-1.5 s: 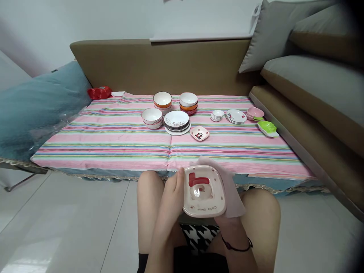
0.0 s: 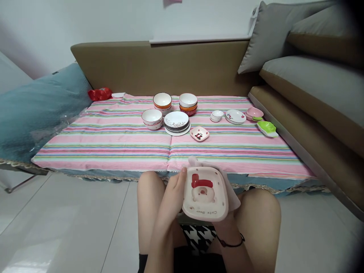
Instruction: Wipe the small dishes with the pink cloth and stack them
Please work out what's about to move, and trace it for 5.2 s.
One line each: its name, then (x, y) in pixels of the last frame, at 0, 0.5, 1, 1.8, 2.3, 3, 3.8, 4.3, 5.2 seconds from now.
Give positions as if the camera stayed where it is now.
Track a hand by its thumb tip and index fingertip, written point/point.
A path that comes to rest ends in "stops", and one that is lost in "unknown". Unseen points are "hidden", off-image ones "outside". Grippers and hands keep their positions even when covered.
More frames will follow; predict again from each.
square bear dish with red scarf: (205, 193) (196, 180) (199, 173) (205, 183) (186, 174) (189, 175) (194, 181) (192, 174) (195, 164)
pink cloth: hidden hidden (219, 179) (218, 178) (212, 180) (204, 190) (212, 186) (204, 194) (200, 186)
left hand: (189, 168)/(193, 185) (176, 162)/(189, 170) (185, 165)/(192, 173) (198, 177)/(200, 167) (173, 165)/(178, 179) (179, 170)/(186, 171) (192, 175)/(194, 170) (183, 171)/(189, 173) (191, 176)/(180, 156)

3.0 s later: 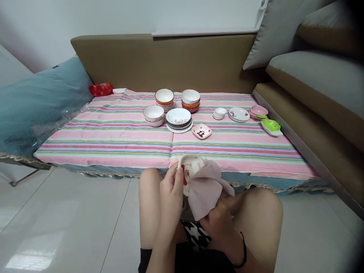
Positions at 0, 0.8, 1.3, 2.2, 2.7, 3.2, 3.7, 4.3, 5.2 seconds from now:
square bear dish with red scarf: (192, 173) (197, 178) (195, 172) (199, 161) (191, 173) (197, 178) (196, 180) (198, 187) (198, 191)
pink cloth: (207, 188) (214, 184) (207, 192) (203, 184) (205, 187) (208, 186) (203, 194) (205, 194) (207, 203)
left hand: (182, 167)/(189, 169) (195, 173)/(197, 168) (186, 168)/(192, 170) (194, 174)/(183, 153) (179, 165)/(191, 165) (193, 172)/(199, 166) (192, 171)/(200, 169) (200, 183)/(204, 171) (202, 184)/(207, 176)
right hand: (198, 202)/(192, 189) (200, 200)/(199, 186) (200, 206)/(198, 191) (194, 199)/(192, 181) (203, 199)/(194, 194) (202, 186)/(198, 169) (201, 185)/(201, 166) (211, 174)/(211, 158) (201, 165)/(196, 162)

